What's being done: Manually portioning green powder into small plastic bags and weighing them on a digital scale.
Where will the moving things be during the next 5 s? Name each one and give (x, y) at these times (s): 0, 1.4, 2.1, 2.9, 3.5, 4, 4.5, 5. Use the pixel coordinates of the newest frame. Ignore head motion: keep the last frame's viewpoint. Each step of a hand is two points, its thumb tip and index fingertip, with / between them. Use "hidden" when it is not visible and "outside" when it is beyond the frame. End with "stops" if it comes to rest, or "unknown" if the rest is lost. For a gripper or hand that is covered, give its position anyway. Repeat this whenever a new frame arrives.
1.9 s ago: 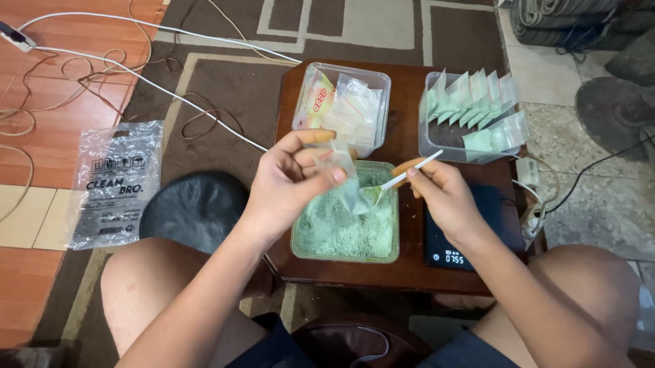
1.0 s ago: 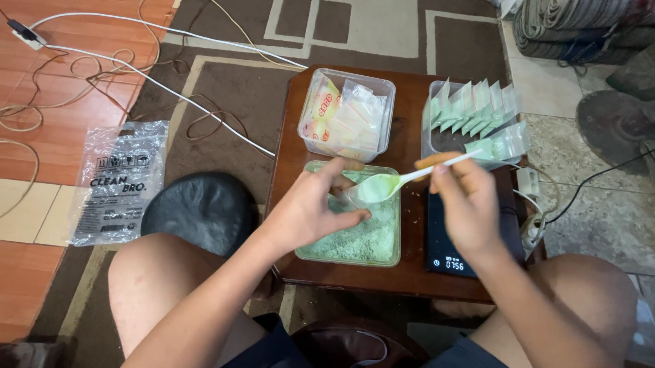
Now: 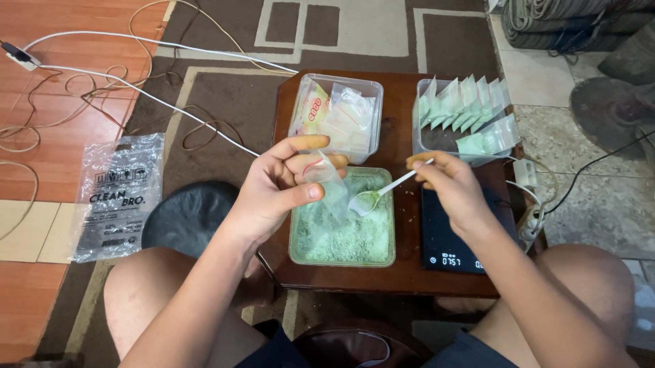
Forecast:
small zip bag of green powder: (330, 186) (376, 189) (378, 189) (375, 194) (390, 200) (391, 209) (385, 205) (385, 211)
left hand: (324, 193)/(326, 139) (371, 209)/(373, 214) (380, 218)/(363, 218) (389, 214)/(387, 203) (381, 220)/(381, 219) (388, 206)/(387, 197) (378, 195)/(379, 203) (382, 200)/(387, 211)
right hand: (413, 163)/(412, 157) (393, 196)/(398, 178) (396, 188)/(401, 193) (390, 195)/(389, 192) (406, 184)/(399, 188) (401, 192)/(396, 193) (406, 185)/(405, 186) (387, 200)/(391, 203)

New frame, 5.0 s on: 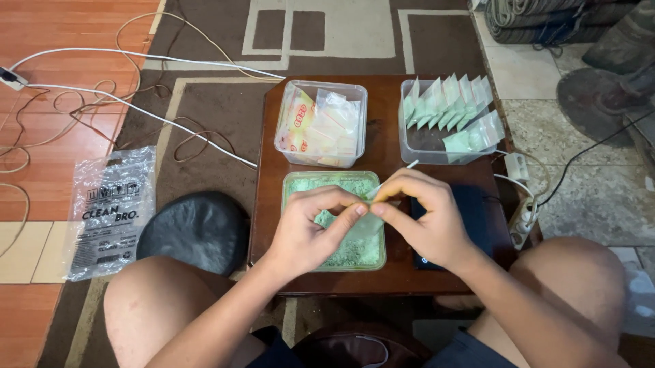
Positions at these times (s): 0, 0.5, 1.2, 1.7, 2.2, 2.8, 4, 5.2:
small zip bag of green powder: (366, 215) (474, 191) (460, 208) (464, 209) (464, 209) (462, 209) (460, 210) (494, 132)
left hand: (363, 204)/(368, 214) (340, 190)/(333, 191) (333, 180)/(319, 199) (338, 182)/(328, 192) (339, 178)/(337, 182) (332, 186)/(336, 188) (338, 192)/(343, 194) (470, 130)/(459, 132)
right hand: (369, 203)/(374, 206) (491, 151)/(484, 158) (481, 197)/(477, 188) (489, 182)/(488, 166) (489, 181)/(493, 171) (476, 195)/(478, 188) (468, 190)/(467, 187) (501, 134)/(507, 136)

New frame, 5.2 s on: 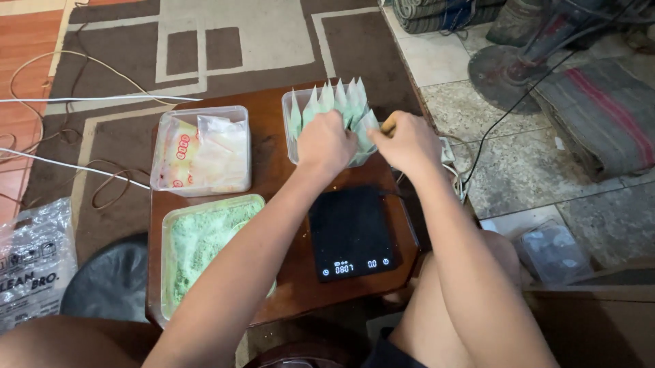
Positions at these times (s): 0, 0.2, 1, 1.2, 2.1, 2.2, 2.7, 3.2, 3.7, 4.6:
small zip bag of green powder: (365, 133) (366, 134) (361, 144) (359, 145) (366, 143) (358, 142) stops
small clear zip bag: hidden hidden hidden hidden hidden hidden hidden hidden (199, 131) outside
left hand: (346, 134)/(339, 137) (360, 134)/(341, 139) (362, 106)/(343, 133) (365, 106)/(343, 132) (366, 103)/(349, 135) (358, 99)/(342, 123) (216, 155)/(199, 153) (211, 151)/(205, 155) (191, 140)/(191, 146) outside
right hand: (370, 134)/(382, 134) (371, 137)/(381, 144) (368, 127)/(376, 132) (366, 129)/(375, 134) (378, 119)/(385, 128) (387, 119)/(393, 133) (357, 251)/(348, 230) outside outside outside

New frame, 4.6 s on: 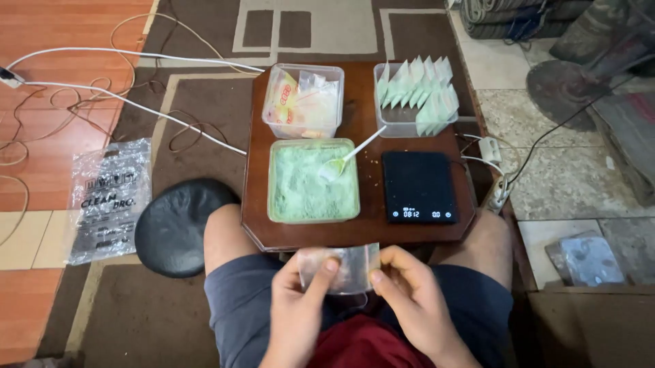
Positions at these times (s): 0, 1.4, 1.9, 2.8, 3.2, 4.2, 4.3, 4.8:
small clear zip bag: (340, 270) (353, 284) (342, 257) (343, 262) (341, 262) (343, 275) stops
left hand: (334, 261)/(336, 262) (346, 280)/(352, 280) (351, 278)/(349, 285) (360, 285)/(357, 290) (361, 285)/(358, 290) (359, 303)/(353, 305) stops
right hand: (371, 271)/(362, 274) (363, 273)/(357, 278) (368, 274)/(374, 274) (359, 274)/(360, 289) (360, 274)/(359, 287) (357, 293)/(359, 295) (361, 293)/(359, 298) (358, 293)/(356, 300)

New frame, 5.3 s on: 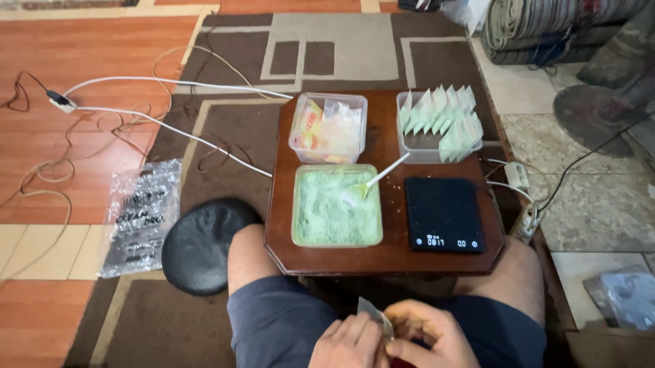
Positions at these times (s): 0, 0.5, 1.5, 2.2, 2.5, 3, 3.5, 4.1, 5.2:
small clear zip bag: (374, 316) (369, 310) (389, 311) (378, 314) (394, 320) (383, 310) (387, 304) (372, 311) (316, 270)
left hand: (382, 340)/(374, 342) (382, 330)/(374, 344) (383, 334)/(371, 343) (353, 306)/(361, 305) (412, 354)/(397, 291) (398, 322)/(392, 285) (366, 322)/(349, 284) (357, 307)/(367, 291) (327, 275)/(325, 262)
right hand: (385, 343)/(381, 314) (386, 332)/(375, 326) (401, 322)/(394, 316) (408, 308)/(398, 308) (404, 317)/(401, 312) (397, 320)/(399, 311) (410, 307)/(404, 306) (387, 317)/(388, 316) (376, 170)/(373, 174)

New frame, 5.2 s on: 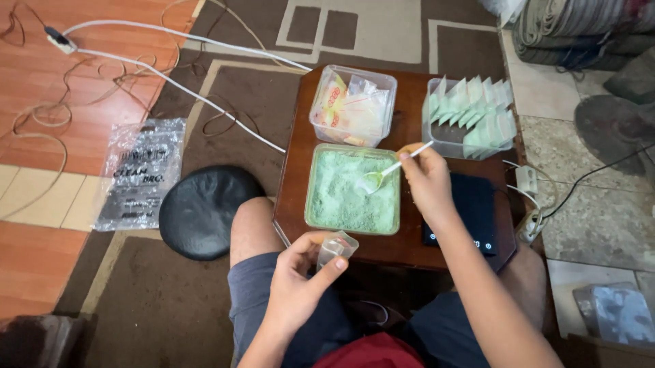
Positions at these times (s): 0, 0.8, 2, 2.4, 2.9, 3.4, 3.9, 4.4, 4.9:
white plastic spoon: (393, 168) (399, 193) (414, 173) (417, 175) (397, 200) (416, 184) (398, 186) (389, 194) (415, 176)
small clear zip bag: (335, 251) (327, 253) (349, 198) (347, 195) (326, 186) (347, 196) (348, 200) (330, 196) (339, 195)
left hand: (346, 258)/(345, 244) (342, 263)/(334, 240) (362, 211)/(345, 183) (360, 207)/(341, 180) (341, 185)/(324, 165) (363, 206)/(347, 183) (364, 211)/(349, 182) (346, 198)/(330, 177) (353, 205)/(337, 184)
right hand: (402, 154)/(398, 158) (413, 192)/(408, 190) (441, 163)/(428, 164) (440, 165)/(427, 166) (413, 192)/(401, 195) (443, 174)/(428, 174) (412, 176)/(404, 179) (401, 187)/(393, 187) (441, 168)/(426, 165)

